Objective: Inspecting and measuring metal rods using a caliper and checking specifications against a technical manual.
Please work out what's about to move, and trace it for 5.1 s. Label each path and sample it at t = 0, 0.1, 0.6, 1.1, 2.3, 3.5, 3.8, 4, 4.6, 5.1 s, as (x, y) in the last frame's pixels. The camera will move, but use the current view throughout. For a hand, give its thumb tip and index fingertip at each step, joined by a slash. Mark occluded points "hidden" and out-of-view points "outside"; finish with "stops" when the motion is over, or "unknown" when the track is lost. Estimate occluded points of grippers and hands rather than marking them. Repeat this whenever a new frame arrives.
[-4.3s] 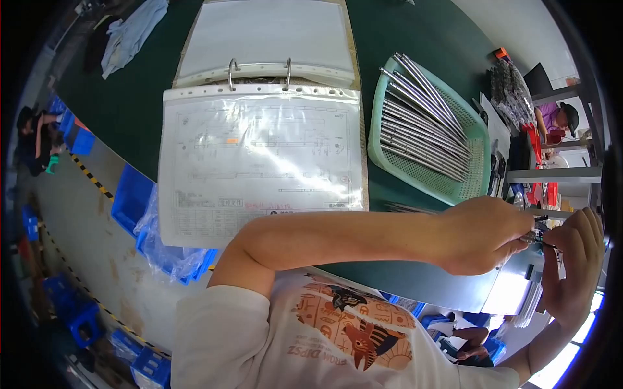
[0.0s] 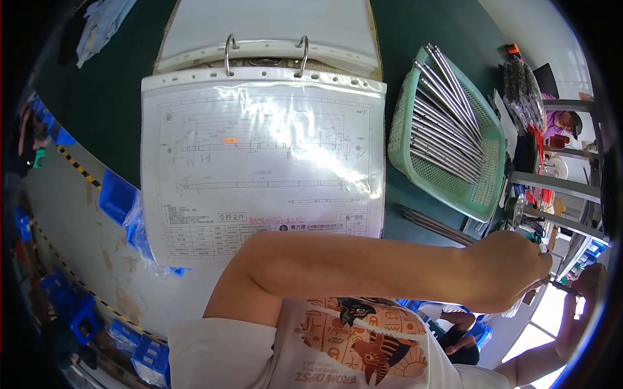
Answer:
bundle of steel rods: (456, 234) (456, 235) (457, 237) (449, 223) (465, 251) (501, 221) stops
black thread plug gauge: (563, 287) (563, 287) (561, 289) (567, 259) (565, 236) (568, 245) (557, 261) hidden hidden hidden
left hand: (517, 292)/(526, 272) (518, 291)/(526, 271) (512, 294)/(525, 273) (530, 268)/(529, 251) (536, 255)/(533, 241) (512, 232)/(499, 233) (511, 232)/(501, 231) (506, 232)/(503, 228) (507, 237)/(505, 233) (509, 231)/(490, 240)
right hand: (577, 290)/(579, 286) (578, 291)/(580, 286) (574, 292)/(575, 286) (571, 276)/(574, 254) (575, 247)/(576, 232) (564, 250)/(570, 261) (562, 254)/(568, 265) (556, 252)/(567, 259) (557, 273)/(565, 269) (558, 270)/(568, 266)

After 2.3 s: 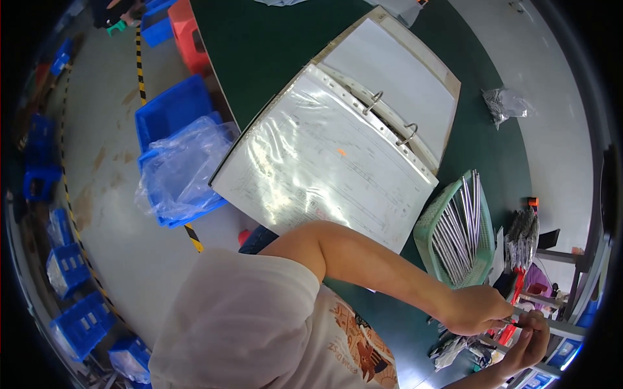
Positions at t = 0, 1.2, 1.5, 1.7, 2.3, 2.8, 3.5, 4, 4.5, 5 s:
bundle of steel rods: (438, 319) (478, 291) (479, 292) (477, 290) (477, 293) (476, 290) (477, 292) (478, 293) (476, 289) (476, 287)
black thread plug gauge: (521, 325) (524, 310) (516, 318) hidden hidden hidden hidden hidden hidden hidden
left hand: (494, 333)/(494, 323) (483, 302)/(472, 304) (482, 302)/(474, 303) (478, 301)/(476, 302) (479, 305)/(476, 306) (481, 302)/(465, 306) (481, 304)/(465, 309) (481, 304)/(471, 305) (479, 299)/(480, 301) (478, 299)/(477, 299)
right hand: (528, 332)/(531, 323) (521, 315)/(525, 330) (519, 317)/(522, 331) (514, 320)/(521, 329) (513, 334)/(520, 331) (514, 331)/(523, 327) (510, 329)/(517, 340) (516, 327)/(524, 335) (511, 324)/(522, 327) (520, 315)/(525, 322)

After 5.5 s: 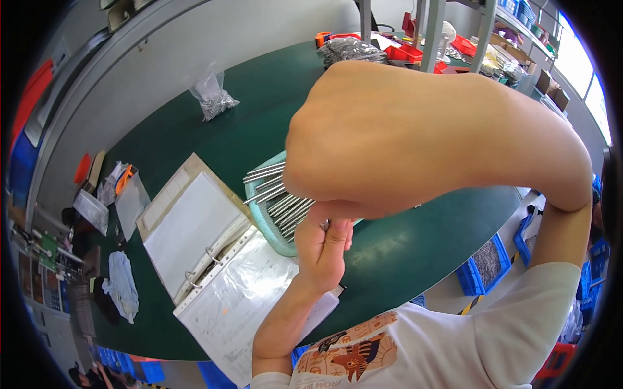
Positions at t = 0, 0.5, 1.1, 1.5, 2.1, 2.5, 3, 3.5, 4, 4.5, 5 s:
bundle of steel rods: (325, 225) (346, 246) (347, 247) (350, 251) (337, 221) hidden hidden hidden (340, 217) (333, 247) (365, 235)
left hand: (345, 214)/(350, 214) (316, 211)/(319, 225) (319, 211)/(321, 225) (325, 215)/(327, 227) (350, 214)/(358, 214) (346, 210)/(354, 225) (342, 219)/(360, 220) (343, 216)/(355, 229) (353, 211)/(362, 211) (382, 191)/(377, 185) (426, 195)/(415, 176)
right hand: (352, 197)/(361, 179) (285, 209)/(287, 189) (293, 199)/(286, 193) (328, 189)/(324, 179) (358, 199)/(368, 185) (359, 202)/(351, 183) (334, 216)/(327, 200) (336, 219)/(336, 203) (380, 193)/(362, 171) (378, 166)/(349, 150) (463, 57)/(437, 63)

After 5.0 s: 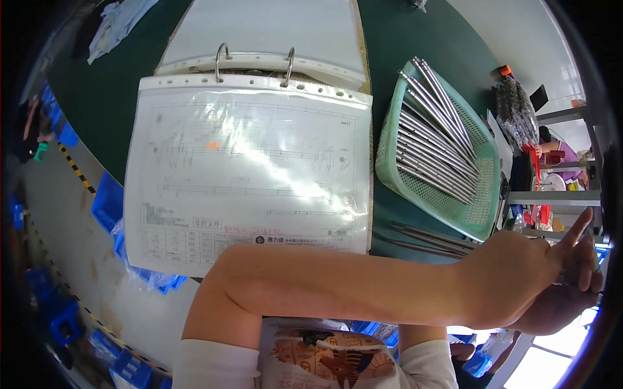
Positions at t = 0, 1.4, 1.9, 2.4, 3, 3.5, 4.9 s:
bundle of steel rods: (450, 245) (447, 250) (442, 246) (443, 242) (514, 229) (520, 241) (514, 263)
black thread plug gauge: hidden hidden hidden hidden (564, 259) (572, 243) (572, 260)
left hand: (538, 291)/(544, 270) (526, 301)/(529, 274) (524, 294)/(533, 266) (529, 294)/(538, 268) (509, 250)/(518, 231) (530, 248)/(522, 235) (533, 249)/(525, 235)

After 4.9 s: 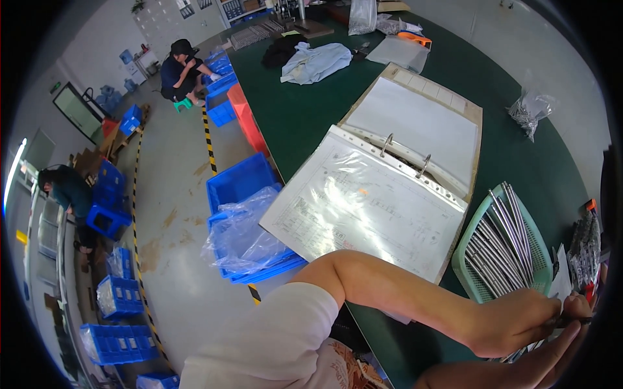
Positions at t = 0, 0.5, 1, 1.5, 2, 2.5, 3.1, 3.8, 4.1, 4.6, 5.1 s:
bundle of steel rods: (526, 348) (526, 341) (525, 353) (477, 239) (449, 244) (473, 266) (467, 270) (469, 278) stops
black thread plug gauge: (571, 321) (528, 329) (497, 330) (475, 329) hidden hidden (485, 349) (478, 340) (474, 340) (473, 338) (468, 341)
left hand: (545, 335)/(543, 325) (545, 340)/(552, 329) (540, 338)/(543, 325) (471, 120)/(478, 132) (440, 148)/(451, 156) (452, 295)/(501, 281) (461, 302)/(485, 301) (469, 291)/(483, 296) stops

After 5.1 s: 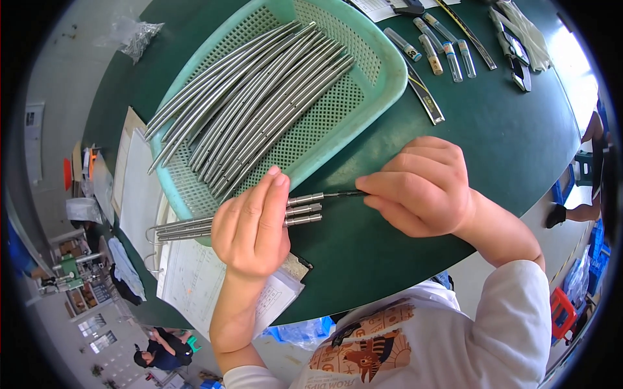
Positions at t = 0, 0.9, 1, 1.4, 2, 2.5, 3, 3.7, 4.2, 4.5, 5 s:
black thread plug gauge: (357, 193) (347, 192) (344, 192) (346, 188) (332, 193) (360, 186) (364, 187) stops
right hand: (375, 189)/(370, 178) (356, 196)/(376, 188) (355, 194)/(375, 189) (367, 191)/(369, 183) (350, 194)/(380, 189) (364, 191)/(373, 174) (369, 193)/(384, 178) (374, 193)/(391, 177) (372, 195)/(387, 175) (372, 197)/(385, 175) (368, 198)/(383, 179)

